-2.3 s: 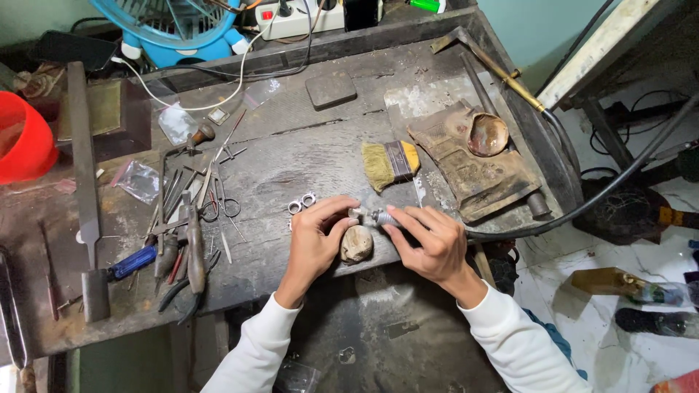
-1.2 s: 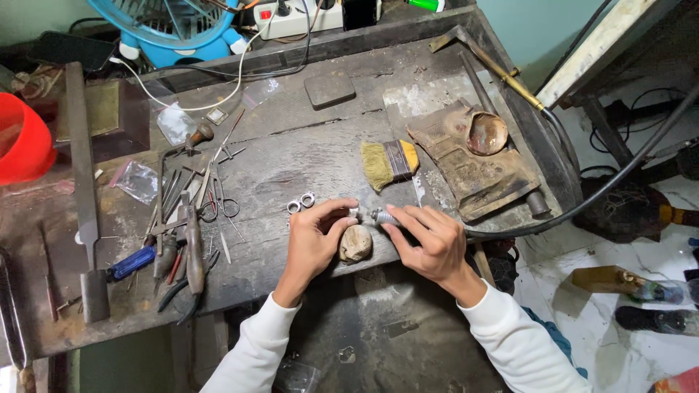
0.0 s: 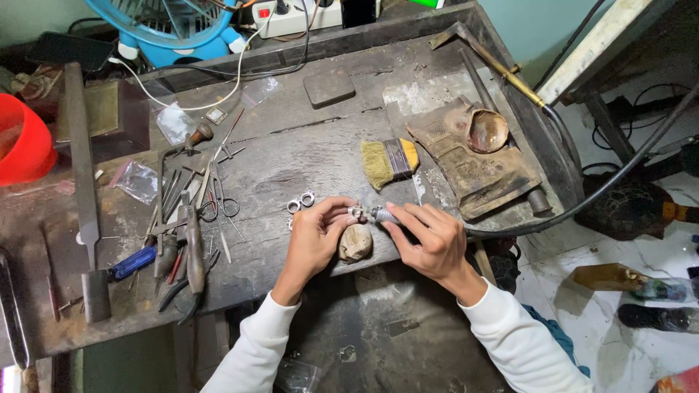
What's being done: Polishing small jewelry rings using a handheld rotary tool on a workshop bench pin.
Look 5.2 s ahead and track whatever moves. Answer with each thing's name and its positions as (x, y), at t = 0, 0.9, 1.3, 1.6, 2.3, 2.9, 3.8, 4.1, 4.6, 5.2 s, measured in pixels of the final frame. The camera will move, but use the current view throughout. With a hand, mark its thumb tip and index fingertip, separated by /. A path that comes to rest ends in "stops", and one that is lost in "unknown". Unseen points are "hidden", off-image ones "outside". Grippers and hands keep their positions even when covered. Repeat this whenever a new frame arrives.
small silver ring: (356, 212) (300, 200) stops
small silver ring: (291, 224) (291, 224) (294, 225) (318, 224) (356, 206) stops
left hand: (353, 217)/(354, 200) (306, 212)/(299, 180) (305, 232)/(284, 220) (322, 234)/(321, 211) (358, 214)/(355, 194) (357, 216)/(361, 200) stops

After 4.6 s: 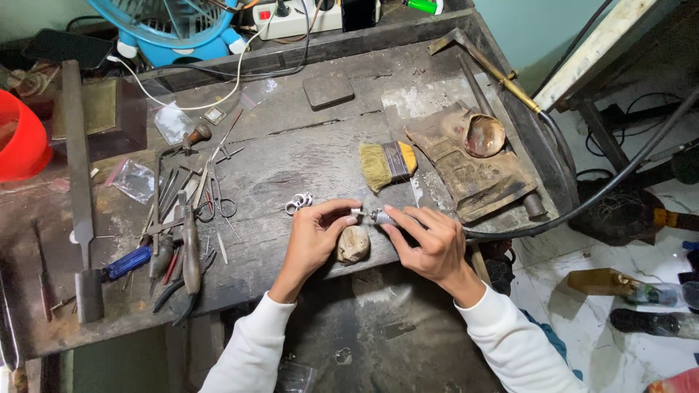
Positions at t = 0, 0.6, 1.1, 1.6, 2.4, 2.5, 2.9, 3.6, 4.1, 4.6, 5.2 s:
left hand: (355, 218)/(362, 204) (356, 218)/(360, 202) (355, 217)/(359, 202) (355, 218)/(359, 204) (355, 217)/(358, 203) (354, 218)/(353, 201) (355, 214)/(348, 208) (357, 219)/(351, 199) stops

